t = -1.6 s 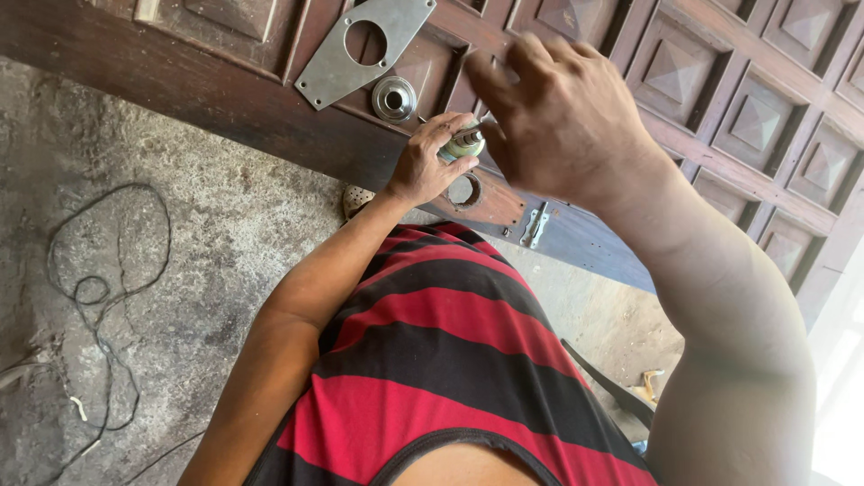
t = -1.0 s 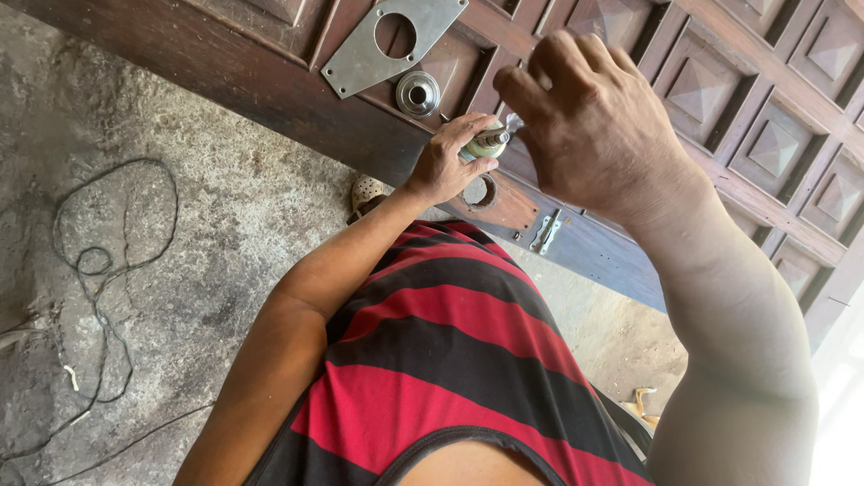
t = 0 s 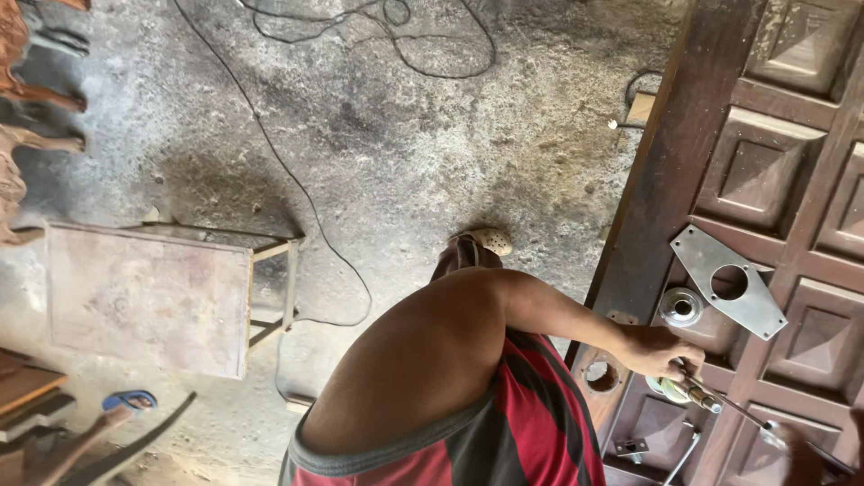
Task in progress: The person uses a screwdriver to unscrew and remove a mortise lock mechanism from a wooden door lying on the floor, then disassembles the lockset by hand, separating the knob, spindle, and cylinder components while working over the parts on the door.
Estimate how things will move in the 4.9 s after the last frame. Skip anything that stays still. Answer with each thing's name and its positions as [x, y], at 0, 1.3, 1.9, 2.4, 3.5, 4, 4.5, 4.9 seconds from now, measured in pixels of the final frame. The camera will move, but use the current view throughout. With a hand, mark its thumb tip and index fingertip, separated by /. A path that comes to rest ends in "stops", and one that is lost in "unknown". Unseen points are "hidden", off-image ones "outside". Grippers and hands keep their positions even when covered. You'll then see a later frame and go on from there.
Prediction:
cylindrical lock body with spindle: [678, 386] [670, 388] [668, 388] [657, 390] [647, 384] stops
round chrome rose plate: [682, 308] [682, 308] [682, 308] [682, 308] [682, 308] [661, 326] [673, 323] [712, 366]
screwdriver with clear and dark handle: [776, 435] [759, 431] [799, 450] [812, 454] hidden hidden [601, 430] hidden
left hand: [689, 388]/[705, 383] [669, 383]/[678, 383] [667, 384]/[681, 385] [646, 395]/[663, 390] [645, 373]/[659, 376] [632, 323]/[681, 320] [651, 329]/[695, 324] [711, 361]/[729, 363]
right hand: [784, 424]/[814, 416] [768, 447]/[822, 429] [781, 447]/[853, 436] [804, 449]/[863, 451] [757, 462]/[827, 444] unknown

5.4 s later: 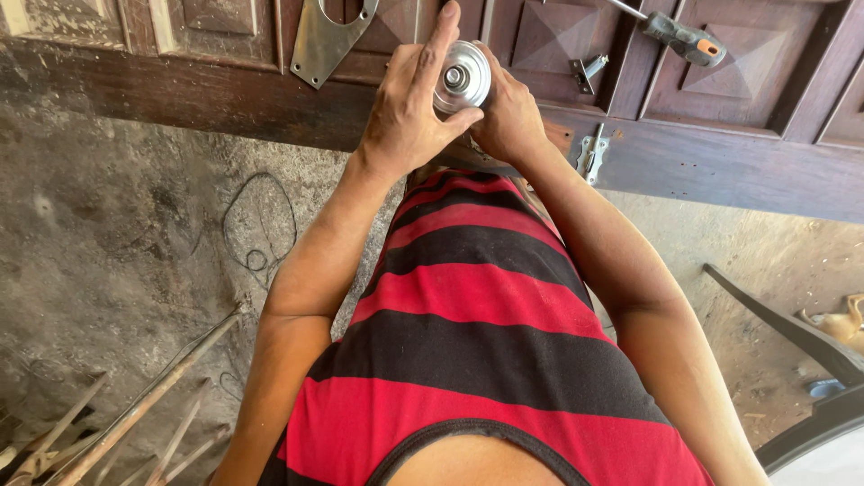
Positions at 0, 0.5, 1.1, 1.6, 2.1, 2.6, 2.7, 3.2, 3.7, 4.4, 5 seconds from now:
cylindrical lock body with spindle: [456, 78] [454, 83] [455, 80] [453, 80] [452, 73] [453, 75] [454, 72] [463, 79] [466, 69] [477, 72] [465, 61]
left hand: [479, 118]/[446, 9] [475, 117]/[430, 30] [477, 109]/[445, 36] [473, 110]/[445, 35] [465, 107]/[453, 33] [464, 110]/[453, 31] [463, 117]/[449, 30] [450, 112]/[474, 29] [481, 107]/[448, 15] [487, 117]/[480, 38] [486, 85]/[460, 12]
right hand: [464, 112]/[477, 43] [462, 112]/[475, 45] [467, 109]/[476, 40] [463, 113]/[474, 40] [457, 107]/[469, 32] [459, 106]/[467, 30] [457, 106]/[467, 30] [457, 107]/[474, 30] [466, 104]/[469, 40] [525, 93]/[534, 47] [465, 97]/[475, 41]

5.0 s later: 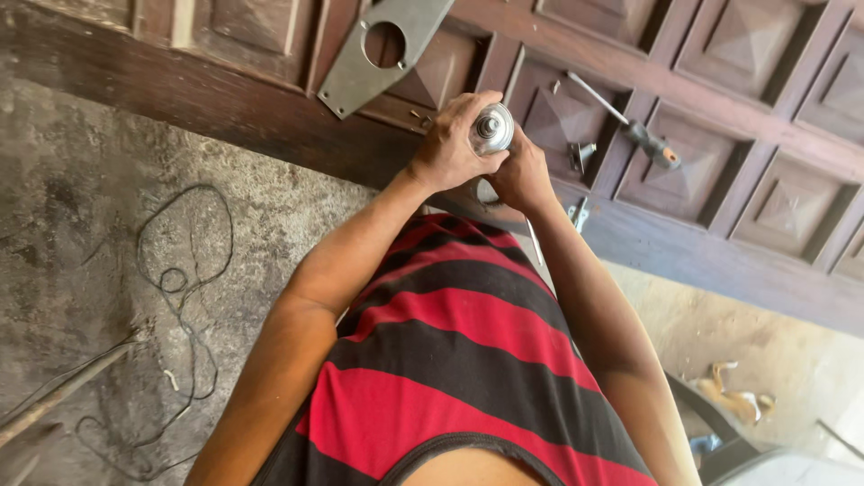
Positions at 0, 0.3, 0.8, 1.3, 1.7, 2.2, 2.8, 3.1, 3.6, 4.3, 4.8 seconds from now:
cylindrical lock body with spindle: [489, 128] [464, 115] [452, 91] [333, 171] [139, 219] outside outside outside outside outside outside
round chrome rose plate: [493, 128] [447, 98] [420, 74] [299, 168] [109, 224] outside outside outside outside outside outside
screwdriver with clear and dark handle: [533, 239] [517, 187] [521, 166] [438, 235] [244, 253] [35, 143] outside outside outside outside outside
left hand: [501, 151]/[494, 89] [453, 109]/[458, 68] [419, 119]/[422, 25] [313, 211]/[272, 118] [132, 257]/[58, 185] outside outside outside outside outside outside
right hand: [476, 157]/[494, 114] [488, 163]/[500, 124] [530, 103]/[512, 64] [421, 182]/[388, 91] [212, 242]/[167, 139] outside outside outside [246, 92]/[286, 74] outside outside

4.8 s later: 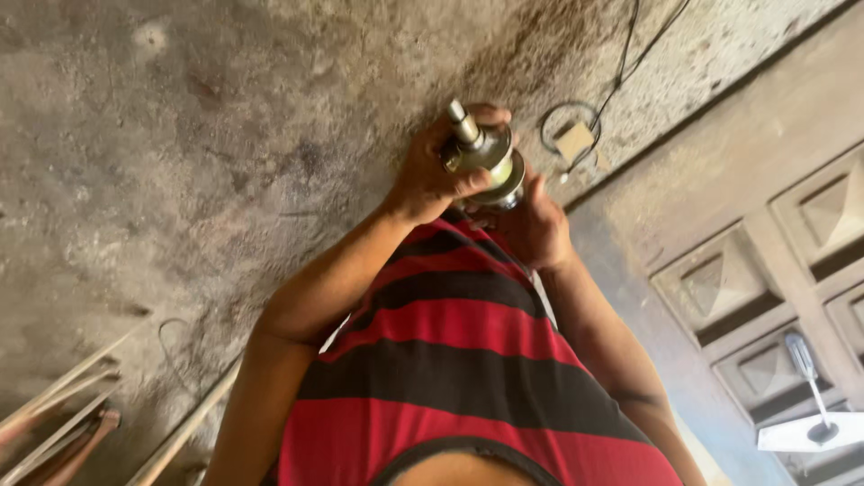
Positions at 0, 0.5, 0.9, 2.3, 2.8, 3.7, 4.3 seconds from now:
cylindrical lock body with spindle: [493, 169] outside outside outside outside outside outside
round chrome rose plate: [482, 147] outside outside outside outside outside outside
loose chrome door knob: hidden hidden hidden hidden outside outside [745, 90]
left hand: [487, 174]/[496, 117] outside outside outside outside outside outside/[746, 31]
right hand: [541, 181]/[500, 154] outside outside outside outside outside [755, 104]/[741, 108]

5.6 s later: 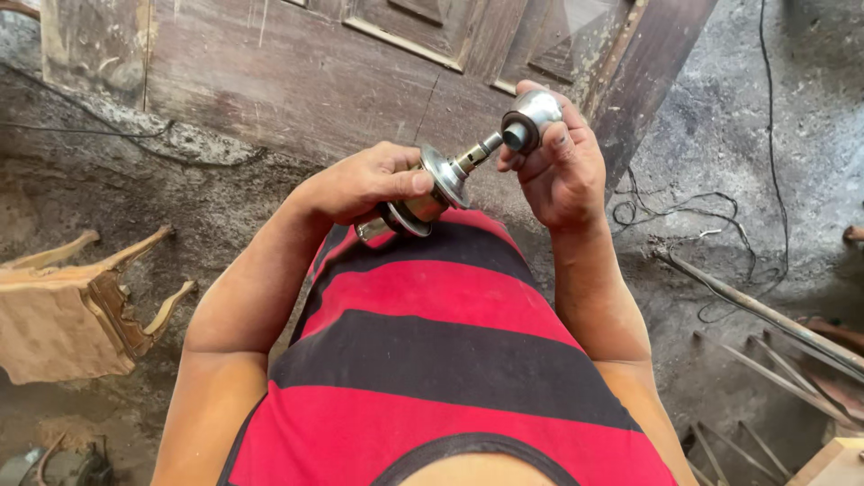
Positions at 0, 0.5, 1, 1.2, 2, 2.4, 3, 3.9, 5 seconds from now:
cylindrical lock body with spindle: [421, 200] [416, 169] [419, 116] [402, 100] [376, 95] [379, 126] [398, 157] [420, 174] [423, 173]
round chrome rose plate: [444, 177] [442, 144] [439, 115] [433, 100] [388, 106] [378, 88] [407, 124] [440, 152] [450, 146]
loose chrome door knob: [531, 119] [516, 86] [524, 94] [526, 101] [524, 185] [512, 146] [523, 98] [531, 71] [497, 69]
left hand: [430, 180]/[443, 199] [426, 139]/[440, 170] [431, 140]/[421, 59] [413, 104]/[412, 63] [412, 110]/[363, 67] [349, 123]/[416, 101] [388, 147]/[432, 151] [436, 180]/[450, 174] [423, 121]/[439, 151]
right hand: [562, 126]/[528, 86] [521, 95]/[511, 46] [527, 131]/[539, 61] [524, 140]/[543, 72] [492, 220]/[548, 148] [501, 188]/[531, 119] [560, 100]/[527, 55] [560, 78]/[536, 27] [522, 69]/[493, 32]

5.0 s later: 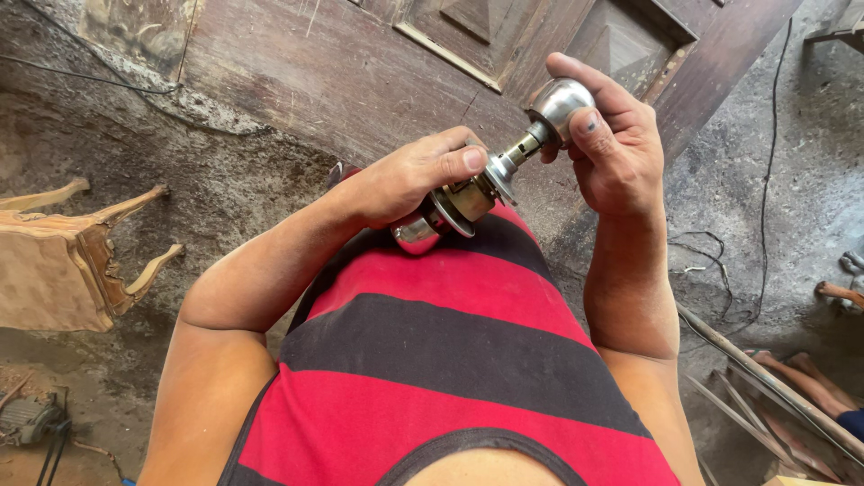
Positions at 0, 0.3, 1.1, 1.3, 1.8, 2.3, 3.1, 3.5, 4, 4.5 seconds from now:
cylindrical lock body with spindle: [466, 197] [467, 206] [464, 205] [465, 208] [459, 165] [454, 170] [440, 167] [443, 169] [446, 169] [457, 175]
round chrome rose plate: [497, 175] [494, 181] [495, 199] [494, 202] [488, 156] [486, 158] [468, 155] [474, 158] [474, 160] [486, 169]
loose chrome door knob: [559, 109] [569, 122] [582, 165] [581, 167] [564, 174] [536, 174] [556, 168] [530, 186] [558, 158] [584, 124]
left hand: [479, 151]/[482, 176] [485, 172]/[487, 176] [493, 246]/[494, 137] [491, 246]/[492, 152] [489, 190]/[464, 132] [483, 198]/[458, 137] [471, 193]/[449, 133] [475, 197]/[456, 134] [476, 201]/[454, 134] [478, 208]/[466, 143]
right hand: [588, 117]/[558, 71] [591, 145]/[565, 85] [580, 200]/[594, 132] [579, 200]/[598, 128] [553, 171]/[544, 142] [527, 203]/[502, 117] [552, 159]/[534, 128] [525, 194]/[507, 119] [582, 159]/[553, 104] [606, 148]/[599, 80]

